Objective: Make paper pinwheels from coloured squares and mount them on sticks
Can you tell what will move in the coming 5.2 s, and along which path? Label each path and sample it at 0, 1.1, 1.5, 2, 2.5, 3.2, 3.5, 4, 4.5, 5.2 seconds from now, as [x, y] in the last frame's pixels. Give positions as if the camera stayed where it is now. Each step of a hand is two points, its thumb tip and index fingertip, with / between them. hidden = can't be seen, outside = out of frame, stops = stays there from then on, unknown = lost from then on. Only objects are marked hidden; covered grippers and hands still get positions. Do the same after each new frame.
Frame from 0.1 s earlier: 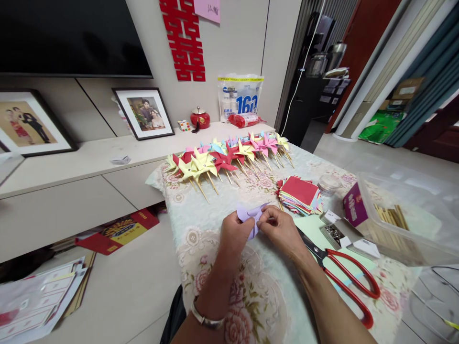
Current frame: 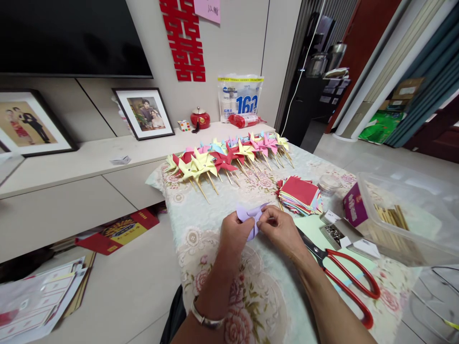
purple paper pinwheel: [250, 218] [251, 219] [252, 219] [253, 219] [253, 218] [253, 217] [254, 212] [253, 210] [256, 211] [267, 203]
left hand: [254, 220]/[255, 218] [255, 222]/[255, 219] [255, 222]/[255, 221] [256, 223]/[256, 224] [257, 223]/[258, 223] [255, 220]/[256, 218] [255, 214]/[254, 217] [258, 210]/[252, 208] [260, 213]/[255, 210] [270, 204]/[267, 206]
right hand: [262, 224]/[261, 227] [265, 225]/[264, 227] [264, 225]/[263, 227] [264, 225]/[263, 227] [265, 224]/[264, 227] [264, 216]/[265, 220] [274, 203]/[273, 207] [288, 207]/[283, 206] [345, 228]/[336, 235] [332, 233]/[322, 234]

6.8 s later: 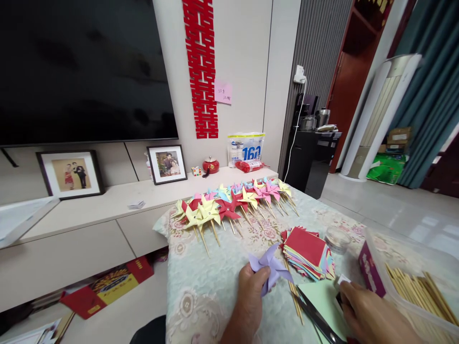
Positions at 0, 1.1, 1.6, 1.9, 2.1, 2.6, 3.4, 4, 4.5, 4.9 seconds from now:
purple paper pinwheel: [270, 267] [260, 259] [267, 265] [273, 272] [276, 271] [280, 277] [279, 276] [279, 276] [280, 278] [281, 280]
left hand: [272, 268]/[272, 269] [262, 261]/[260, 262] [269, 266]/[269, 261] [278, 273]/[278, 271] [282, 276]/[283, 274] [287, 281]/[286, 283] [285, 283]/[284, 284] [285, 283]/[284, 286] [286, 283]/[288, 281] [287, 283]/[286, 282]
right hand: [347, 302]/[343, 310] [273, 292]/[277, 308] [288, 279]/[286, 282] [290, 277]/[286, 282] [287, 278]/[284, 286] [287, 279]/[287, 284] [287, 277]/[291, 291] [288, 279]/[291, 292] [288, 278]/[294, 282] [288, 277]/[297, 281]

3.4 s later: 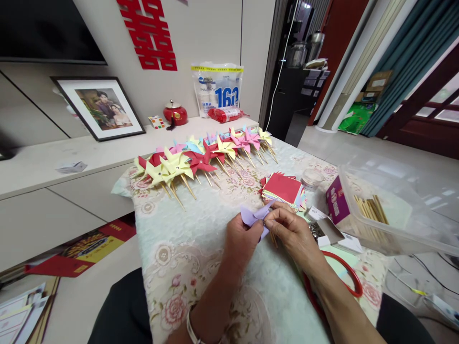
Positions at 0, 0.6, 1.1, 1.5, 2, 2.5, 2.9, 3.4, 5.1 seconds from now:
purple paper pinwheel: [257, 218] [257, 218] [258, 219] [259, 221] [259, 222] [261, 223] [263, 224] [261, 221] [236, 209]
left hand: [263, 223]/[262, 224] [263, 223]/[262, 225] [264, 222]/[265, 220] [264, 222]/[264, 221] [264, 222]/[263, 219] [268, 223]/[266, 222] [270, 225]/[266, 223] [266, 222]/[265, 222] [241, 211]/[238, 210]
right hand: [265, 218]/[268, 229] [266, 220]/[268, 230] [266, 219]/[272, 221] [266, 218]/[274, 220] [267, 219]/[273, 221] [269, 219]/[275, 222] [270, 219]/[275, 220] [271, 215]/[275, 206] unknown

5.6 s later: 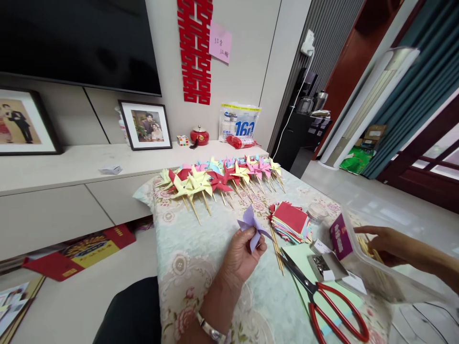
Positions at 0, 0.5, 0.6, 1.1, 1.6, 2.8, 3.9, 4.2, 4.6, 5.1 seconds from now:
purple paper pinwheel: [255, 228] [254, 228] [252, 227] [254, 225] [268, 240] [258, 276] [266, 282] [265, 282] [257, 296] [255, 296]
wooden stick: [376, 254] [329, 243] [291, 242] [249, 260] hidden [260, 236] [257, 229] [257, 228] [255, 244] [254, 238]
right hand: [368, 230]/[363, 223] [328, 228]/[332, 198] [290, 237]/[289, 219] [259, 249]/[261, 239] [271, 240]/[271, 240] [264, 277]/[262, 273] [269, 272]/[271, 275] [268, 274]/[270, 276] [261, 291]/[264, 288] [261, 291]/[261, 288]

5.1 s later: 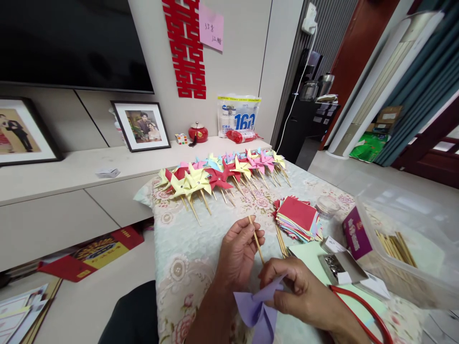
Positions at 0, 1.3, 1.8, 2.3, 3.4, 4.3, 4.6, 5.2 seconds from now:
purple paper pinwheel: [259, 308] [316, 270] [275, 264] [270, 268] [299, 268] [278, 281] [279, 266] [290, 259]
wooden stick: [256, 240] [261, 228] [268, 230] [264, 232] [279, 247] [255, 244] [264, 233] [280, 239]
left hand: [258, 225]/[253, 219] [265, 232]/[266, 222] [274, 233]/[271, 228] [270, 230]/[265, 238] [284, 244]/[279, 248] [264, 229]/[258, 216] [269, 231]/[267, 225] [282, 239]/[282, 239]
right hand: [266, 302]/[266, 298] [317, 259]/[313, 258] [285, 256]/[281, 263] [286, 263]/[278, 269] [306, 259]/[303, 259] [286, 274]/[285, 278] [288, 261]/[285, 265] [297, 250]/[288, 253]

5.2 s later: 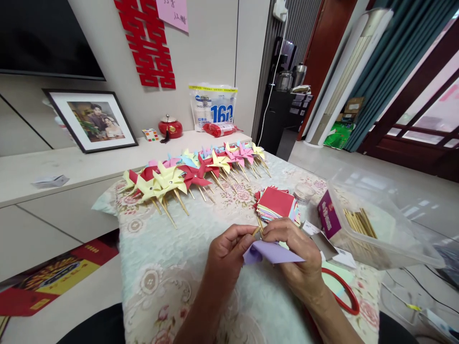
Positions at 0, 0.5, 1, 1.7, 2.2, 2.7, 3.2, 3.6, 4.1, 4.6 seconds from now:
purple paper pinwheel: [265, 252] [266, 252] [267, 250] [267, 252] [267, 254] [268, 253] [267, 253] [268, 253] [274, 258] [275, 260]
wooden stick: [256, 233] [258, 236] [259, 235] [259, 237] [259, 240] [258, 240] [257, 240] [258, 240] [264, 242] [266, 243]
left hand: [258, 233]/[258, 232] [259, 237]/[263, 236] [259, 242]/[263, 236] [258, 240]/[262, 235] [259, 241]/[263, 238] [259, 242]/[262, 239] [256, 242]/[261, 239] [256, 243]/[261, 241] [258, 246]/[266, 245] [261, 248]/[270, 248]
right hand: [272, 242]/[263, 247] [273, 241]/[265, 245] [274, 239]/[265, 243] [274, 240]/[265, 244] [274, 242]/[266, 245] [274, 241]/[267, 245] [274, 241]/[267, 244] [274, 241]/[267, 243] [280, 244]/[272, 247] [281, 247]/[270, 244]

